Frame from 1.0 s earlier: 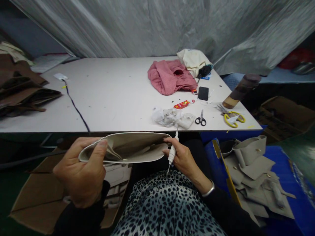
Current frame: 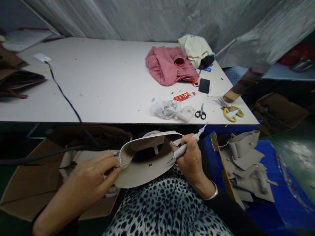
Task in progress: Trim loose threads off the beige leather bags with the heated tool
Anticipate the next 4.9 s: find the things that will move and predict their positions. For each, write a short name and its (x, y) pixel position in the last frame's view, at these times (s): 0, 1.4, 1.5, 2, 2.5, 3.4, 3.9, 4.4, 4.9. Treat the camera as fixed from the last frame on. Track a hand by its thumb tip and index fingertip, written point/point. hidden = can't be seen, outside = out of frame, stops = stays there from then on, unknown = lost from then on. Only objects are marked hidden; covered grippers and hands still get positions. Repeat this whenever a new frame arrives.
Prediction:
beige leather bag: (147, 159) (145, 162) (144, 163) (143, 161) (119, 158) (160, 148) (162, 147) (163, 149) (164, 145)
white heated pen tool: (183, 149) (176, 137) (177, 137) (178, 138) (216, 124) (206, 116) (207, 116) (205, 116) (213, 116)
right hand: (174, 144)/(180, 145) (165, 134)/(173, 132) (166, 133)/(173, 132) (170, 132)/(174, 130) (206, 114)/(200, 115) (193, 112)/(192, 115) (197, 113)/(192, 120) (192, 116)/(190, 125) (200, 111)/(196, 117)

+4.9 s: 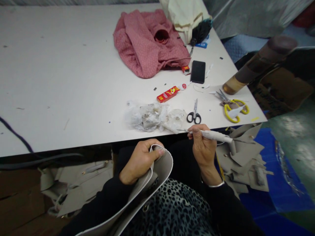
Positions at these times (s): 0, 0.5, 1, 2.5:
beige leather bag: (140, 197) (131, 197) (128, 203) (120, 232)
white heated pen tool: (213, 135) (200, 134) (202, 137) (217, 162)
left hand: (166, 151)/(164, 154) (165, 149)/(160, 150) (165, 151)/(160, 150) (165, 166)/(161, 162)
right hand: (193, 128)/(188, 133) (183, 127)/(181, 130) (183, 134)/(178, 143) (195, 150)/(184, 140)

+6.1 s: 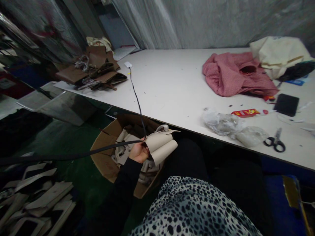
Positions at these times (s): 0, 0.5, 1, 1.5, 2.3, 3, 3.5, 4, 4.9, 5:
beige leather bag: (160, 144) (198, 180) (190, 155) (210, 159) (205, 162) (210, 182) (211, 167) (216, 164) (222, 161) (223, 161)
white heated pen tool: hidden outside (285, 189) (247, 163) (244, 168) (261, 173) (257, 159) (310, 157) outside (309, 150)
left hand: (148, 137)/(150, 137) (201, 174)/(203, 173) (201, 181)/(194, 184) (231, 203)/(230, 193) (224, 200)/(209, 193) (234, 159)/(239, 153) (240, 152)/(241, 151) (242, 144)/(238, 147) (246, 146)/(242, 148) (247, 147)/(243, 148)

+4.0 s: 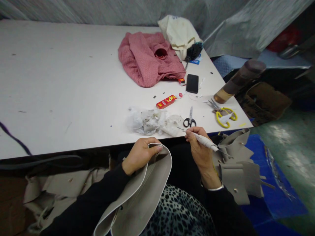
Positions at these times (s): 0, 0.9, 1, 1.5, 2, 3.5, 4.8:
beige leather bag: (138, 193) (147, 181) (148, 181) (148, 181) (148, 184) (145, 183) (142, 206)
white heated pen tool: (203, 140) (205, 133) (201, 134) (195, 136) (189, 132) (193, 136) (198, 173)
left hand: (163, 147)/(162, 150) (169, 144)/(168, 145) (170, 144)/(169, 146) (170, 146)/(169, 147) (170, 151)/(170, 152) (166, 142)/(163, 143) (161, 156)/(159, 156)
right hand: (188, 130)/(187, 131) (191, 127)/(187, 132) (189, 128)/(184, 135) (181, 133)/(178, 140) (177, 133)/(177, 144) (178, 134)/(175, 140) (184, 154)/(178, 148)

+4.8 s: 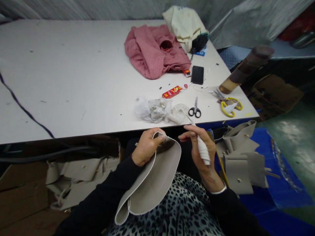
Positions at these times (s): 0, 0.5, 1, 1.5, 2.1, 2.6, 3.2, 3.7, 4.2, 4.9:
beige leather bag: (152, 177) (150, 201) (144, 194) (157, 168) (150, 162) outside outside outside (116, 235) (141, 179)
white heated pen tool: (202, 148) (183, 168) (180, 163) (181, 151) (195, 149) (226, 176) (166, 176) (171, 172) (178, 173) (200, 139)
left hand: (168, 137)/(166, 138) (165, 150)/(166, 151) (164, 153)/(164, 153) (130, 211)/(141, 204) (142, 191)/(144, 192) unknown
right hand: (190, 132)/(184, 128) (161, 162)/(166, 152) (161, 154)/(167, 156) (168, 144)/(174, 147) (180, 144)/(182, 148) (201, 158)/(195, 161) (145, 178)/(147, 159) (152, 166)/(155, 159) (159, 161)/(159, 158) (187, 128)/(181, 120)

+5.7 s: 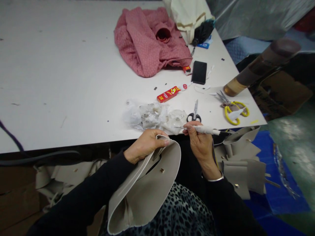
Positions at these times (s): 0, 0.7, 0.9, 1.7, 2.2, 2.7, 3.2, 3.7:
beige leather bag: (147, 184) (147, 183) (146, 185) (143, 183) (140, 182) (139, 183) (141, 188) (138, 198)
white heated pen tool: (203, 130) (201, 134) (198, 133) (205, 130) (208, 132) (198, 133) (195, 131) (206, 178)
left hand: (172, 143)/(169, 142) (173, 143)/(171, 143) (171, 144)/(170, 144) (167, 138)/(163, 136) (167, 138)/(162, 136) (167, 138)/(163, 137) (168, 141)/(164, 140) (164, 147)/(158, 145)
right hand: (188, 124)/(185, 127) (187, 130)/(181, 136) (185, 129)/(180, 137) (191, 124)/(186, 128) (192, 127)/(184, 133) (183, 129)/(178, 135) (179, 129)/(175, 136) (182, 159)/(175, 149)

